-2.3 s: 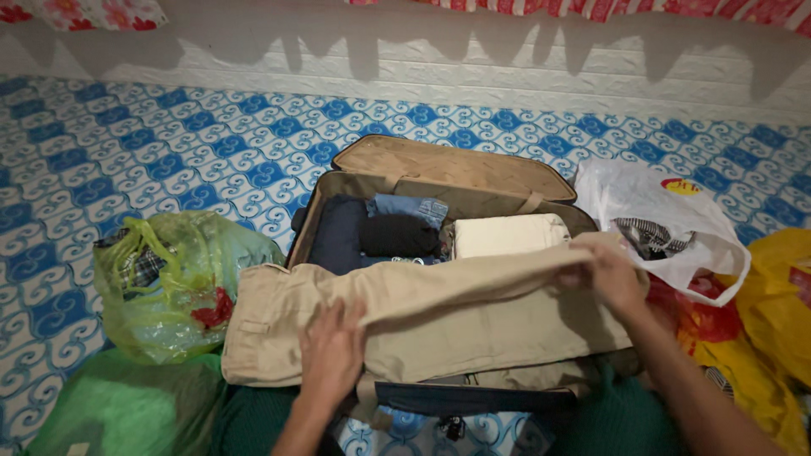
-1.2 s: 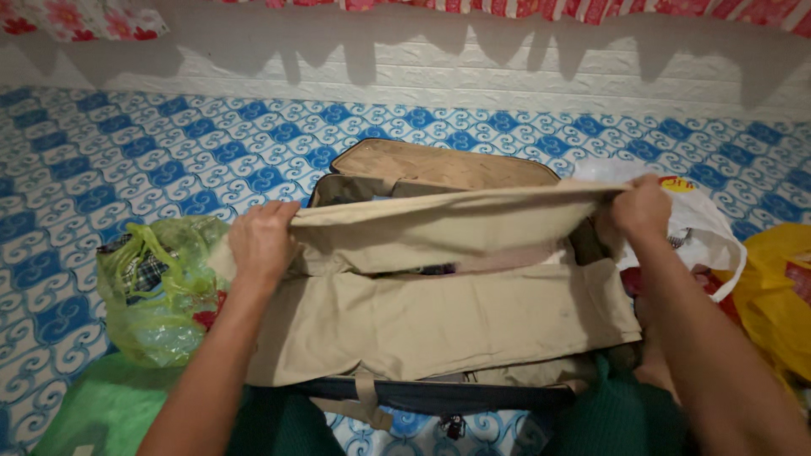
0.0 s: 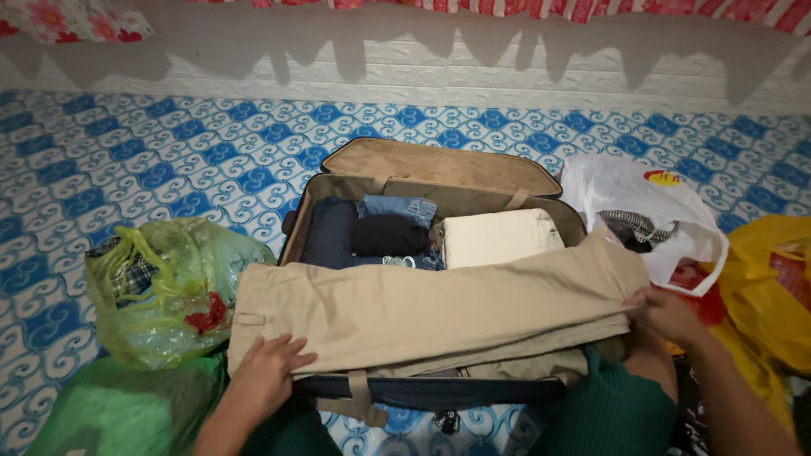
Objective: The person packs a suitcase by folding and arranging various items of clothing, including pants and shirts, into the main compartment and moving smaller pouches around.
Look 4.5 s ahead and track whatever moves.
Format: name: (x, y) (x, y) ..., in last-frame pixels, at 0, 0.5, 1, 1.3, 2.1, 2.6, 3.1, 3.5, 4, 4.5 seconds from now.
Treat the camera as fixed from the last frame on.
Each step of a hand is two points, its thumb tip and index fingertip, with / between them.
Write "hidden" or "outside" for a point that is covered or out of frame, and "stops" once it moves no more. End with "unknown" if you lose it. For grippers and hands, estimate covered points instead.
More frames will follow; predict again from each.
beige khaki pants: (431, 314) (434, 318) (432, 320) (432, 317) (437, 317) (432, 322) (429, 328) (420, 330) (422, 318) (437, 322)
left hand: (282, 377)/(315, 353) (318, 367)/(309, 338) (390, 349)/(350, 298) (386, 343)/(338, 296) (427, 351)/(400, 304) (420, 352)/(387, 304) (323, 325)/(299, 284) (271, 294)/(240, 288) (226, 303)/(217, 301) (249, 288)/(218, 278)
right hand: (631, 307)/(629, 305) (636, 293)/(639, 292) (486, 283)/(488, 274) (488, 260)/(496, 263) (452, 275)/(454, 275) (411, 283)/(411, 283) (402, 295)/(400, 289) (400, 287)/(404, 287) (414, 260)/(418, 263) (374, 304)/(376, 284)

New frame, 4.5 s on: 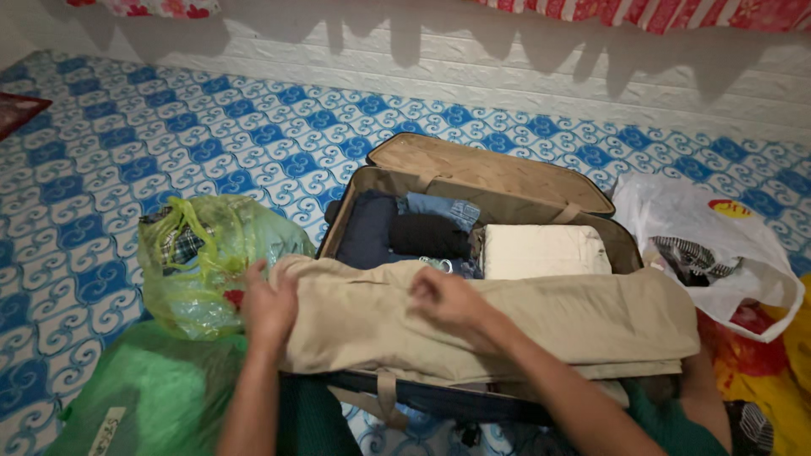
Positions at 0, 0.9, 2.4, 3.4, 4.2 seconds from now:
beige khaki pants: (475, 336) (461, 299) (481, 322) (499, 297) (476, 296)
left hand: (291, 275)/(262, 262) (358, 286)/(346, 260) (281, 298)/(298, 276) (346, 251)/(328, 230) (307, 221)/(306, 206)
right hand: (414, 308)/(416, 288) (436, 155)/(435, 154) (393, 297)/(396, 287) (470, 239)/(480, 204) (459, 276)/(458, 248)

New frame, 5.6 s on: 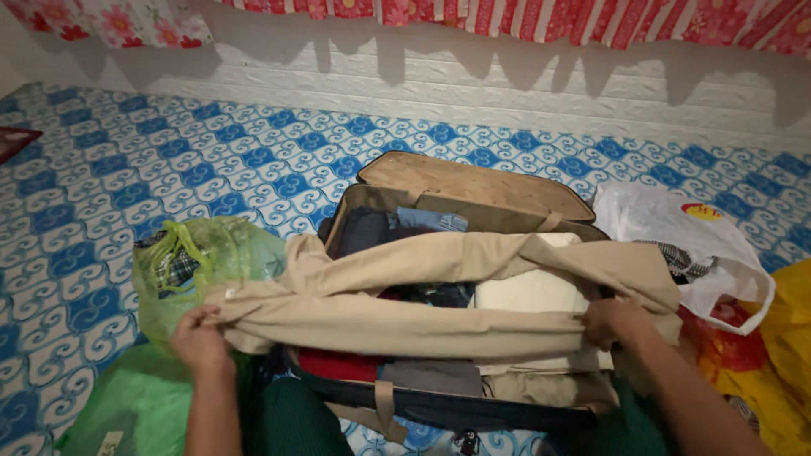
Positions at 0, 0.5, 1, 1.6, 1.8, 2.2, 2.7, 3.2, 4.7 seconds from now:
beige khaki pants: (444, 317) (451, 315) (458, 304) (472, 306) (476, 303) (491, 276) (477, 256) (454, 267) (478, 255)
left hand: (216, 318)/(211, 303) (350, 307)/(362, 295) (363, 316)/(369, 303) (384, 300)/(388, 290) (382, 305)/(382, 292) (403, 232)/(395, 241) (427, 186)/(423, 196) (366, 224)/(359, 210) (438, 335)/(414, 302)
right hand: (594, 337)/(595, 335) (589, 297)/(588, 284) (622, 281)/(612, 268) (653, 286)/(638, 264) (659, 289)/(652, 270) (714, 267)/(703, 260) (687, 200)/(689, 189) (444, 313)/(455, 311) (464, 178)/(456, 163)

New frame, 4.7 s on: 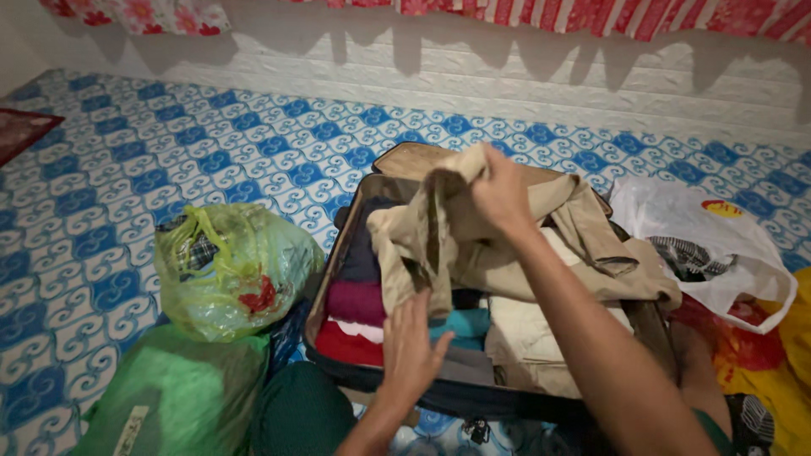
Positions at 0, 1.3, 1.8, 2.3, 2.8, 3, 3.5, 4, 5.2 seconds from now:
beige khaki pants: (488, 247) (491, 267) (494, 256) (485, 244) (492, 219) (484, 221) (498, 267) (502, 255) (433, 287)
left hand: (447, 326)/(423, 293) (358, 266)/(379, 251) (366, 245)/(365, 246) (352, 209)/(339, 217) (368, 157)/(349, 167) (371, 171)/(350, 185) (424, 172)/(424, 191) (448, 186)/(436, 168) (269, 206)/(259, 205)
right hand: (475, 170)/(467, 155) (544, 225)/(537, 217) (554, 202)/(566, 198) (563, 182)/(584, 182) (588, 121)/(604, 111) (572, 123)/(589, 115) (438, 195)/(445, 181) (446, 181)/(444, 159) (467, 285)/(461, 263)

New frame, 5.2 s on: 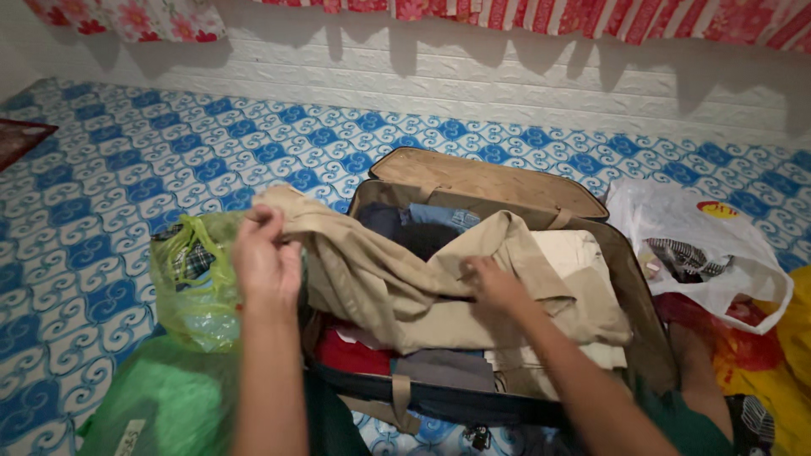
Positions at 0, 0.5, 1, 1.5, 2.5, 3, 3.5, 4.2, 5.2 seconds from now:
beige khaki pants: (437, 289) (430, 283) (424, 223) (434, 281) (461, 223) (460, 261) (439, 241) (480, 299) (479, 311)
left hand: (272, 208)/(262, 207) (256, 210)/(242, 210) (258, 181)/(247, 179) (261, 183)/(250, 182) (304, 214)/(298, 210) (286, 204)/(276, 204) (241, 199)/(229, 205) (324, 259)/(324, 251) (396, 289)/(399, 269)
right hand: (472, 287)/(465, 264) (464, 300)/(451, 283) (554, 250)/(557, 243) (475, 315)/(474, 302) (604, 196)/(595, 182) (472, 315)/(483, 283) (512, 270)/(509, 259) (594, 289)/(588, 260) (576, 302)/(576, 292)

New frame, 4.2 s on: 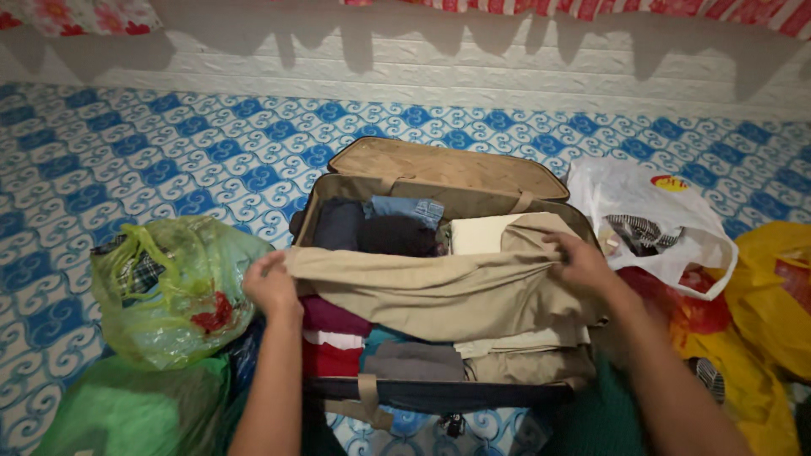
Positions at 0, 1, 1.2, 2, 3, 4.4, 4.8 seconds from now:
beige khaki pants: (444, 289) (442, 302) (446, 307) (442, 277) (438, 305) (434, 298) (432, 292)
left hand: (282, 263)/(280, 255) (356, 289)/(357, 267) (357, 306)/(367, 282) (330, 276)/(339, 264) (328, 273)/(335, 263) (345, 288)/(347, 263) (487, 296)/(488, 279)
right hand: (550, 269)/(544, 242) (534, 284)/(533, 274) (550, 306)/(543, 303) (542, 239)/(540, 232) (472, 341)/(471, 334) (527, 287)/(518, 281) (538, 299)/(517, 289)

